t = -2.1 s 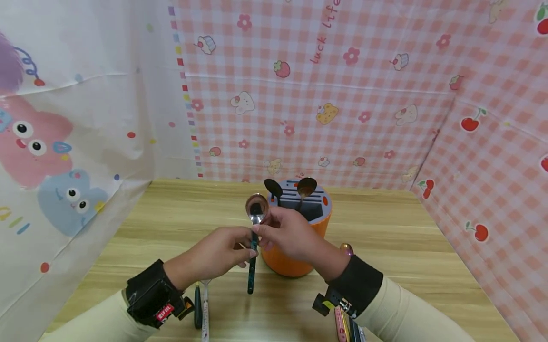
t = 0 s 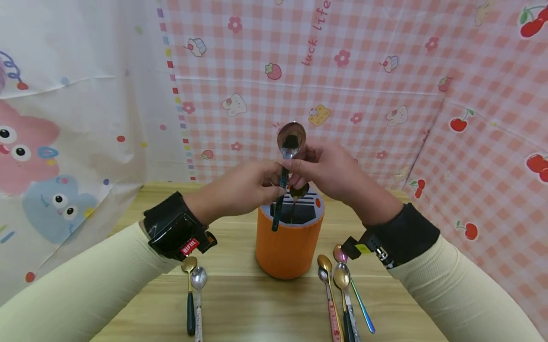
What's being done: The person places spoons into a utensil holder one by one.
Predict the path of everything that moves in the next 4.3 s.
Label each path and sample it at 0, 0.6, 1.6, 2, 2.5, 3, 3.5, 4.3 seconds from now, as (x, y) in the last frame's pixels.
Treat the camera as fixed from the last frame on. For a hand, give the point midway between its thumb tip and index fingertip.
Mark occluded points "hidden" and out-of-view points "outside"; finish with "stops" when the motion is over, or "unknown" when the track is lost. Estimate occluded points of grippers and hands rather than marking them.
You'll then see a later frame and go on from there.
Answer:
silver spoon with dark green handle: (284, 175) (294, 170) (286, 198) (271, 192) stops
left hand: (283, 188) (292, 180) (278, 206) (274, 207) (251, 228) (225, 261) (202, 283) (193, 298)
right hand: (283, 165) (292, 160) (284, 205) (285, 192) (258, 228) (227, 253) (208, 279) (197, 291)

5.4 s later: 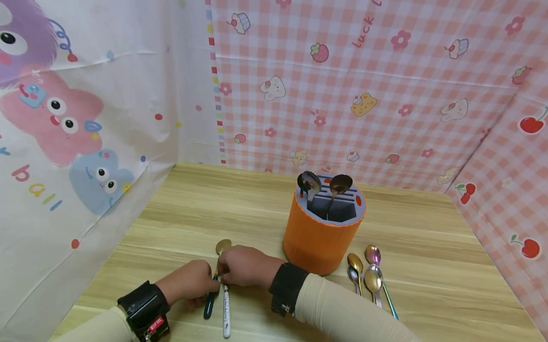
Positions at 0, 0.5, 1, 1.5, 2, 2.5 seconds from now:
gold spoon with dark green handle: (216, 279) (220, 274) (234, 257) (249, 237) (272, 219) hidden
left hand: (215, 284) (222, 278) (234, 268) (248, 250) (269, 237) unknown
right hand: (224, 273) (224, 248) (241, 214) (257, 195) (274, 198) unknown

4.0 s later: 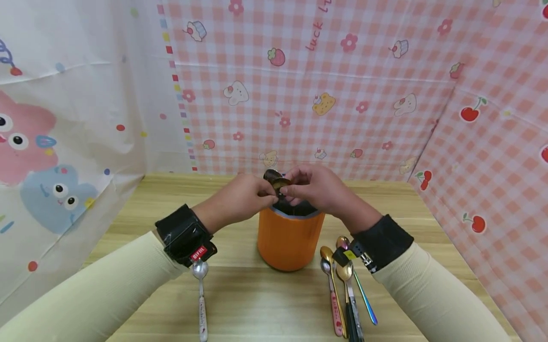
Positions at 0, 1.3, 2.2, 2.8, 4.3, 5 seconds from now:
gold spoon with dark green handle: (282, 191) (264, 187) stops
silver spoon with white patterned handle: (201, 299) (201, 299) (201, 299) (196, 297) (204, 280) (212, 267)
left hand: (274, 200) (237, 241) (212, 282) (206, 293) (208, 279) (218, 271)
right hand: (281, 187) (238, 229) (212, 267) (205, 279) (205, 263) (212, 251)

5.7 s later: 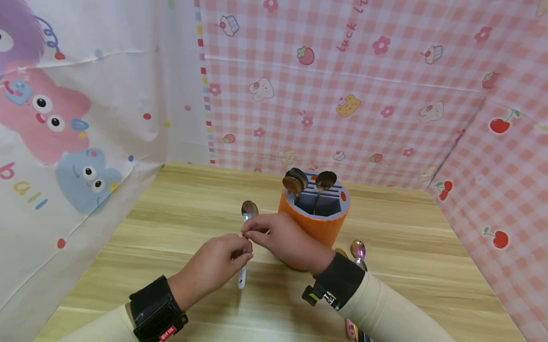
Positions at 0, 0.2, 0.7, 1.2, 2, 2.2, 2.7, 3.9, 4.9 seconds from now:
silver spoon with white patterned handle: (246, 244) (253, 234) (259, 224) (272, 215) (295, 198) (307, 188) (332, 172) (344, 191) (341, 188)
left hand: (251, 253) (254, 249) (260, 242) (271, 234) (297, 219) (308, 210) (329, 193) (343, 222) (341, 279)
right hand: (245, 231) (252, 223) (263, 210) (275, 196) (299, 183) (311, 173) (335, 160) (349, 188) (338, 278)

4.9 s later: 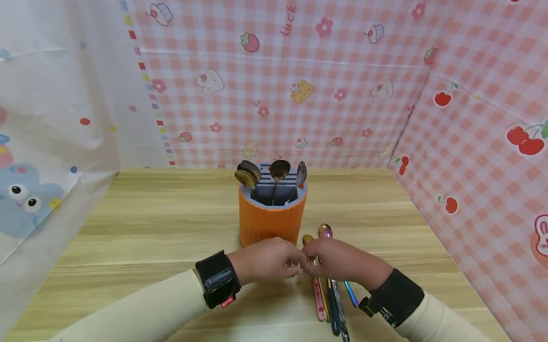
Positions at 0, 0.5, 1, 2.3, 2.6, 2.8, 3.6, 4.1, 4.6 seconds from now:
silver spoon with pink handle: (317, 291) (317, 291) (318, 288) (309, 286) (306, 286) (304, 288) (301, 283) (302, 280) (303, 270)
left hand: (302, 267) (307, 279) (310, 288) (310, 292) (310, 292) (309, 295) (303, 286) stops
right hand: (301, 266) (301, 270) (303, 265) (304, 255) (303, 255) (304, 257) (309, 263) (307, 265) (302, 256)

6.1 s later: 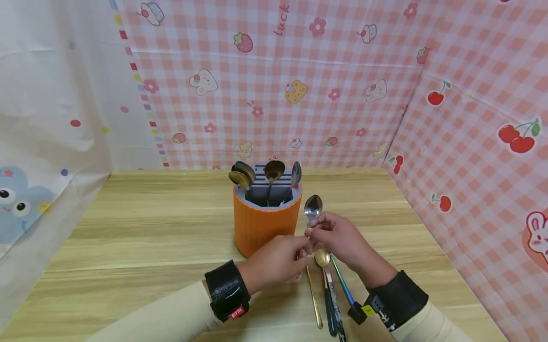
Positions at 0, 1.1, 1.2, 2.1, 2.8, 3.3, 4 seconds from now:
silver spoon with pink handle: (307, 239) (301, 209) (300, 206) (288, 173) (273, 157) (268, 168) (257, 176)
left hand: (304, 255) (300, 230) (298, 227) (288, 201) (271, 185) (267, 193) (263, 201)
right hand: (305, 228) (299, 202) (298, 199) (286, 171) (270, 155) (265, 168) (267, 183)

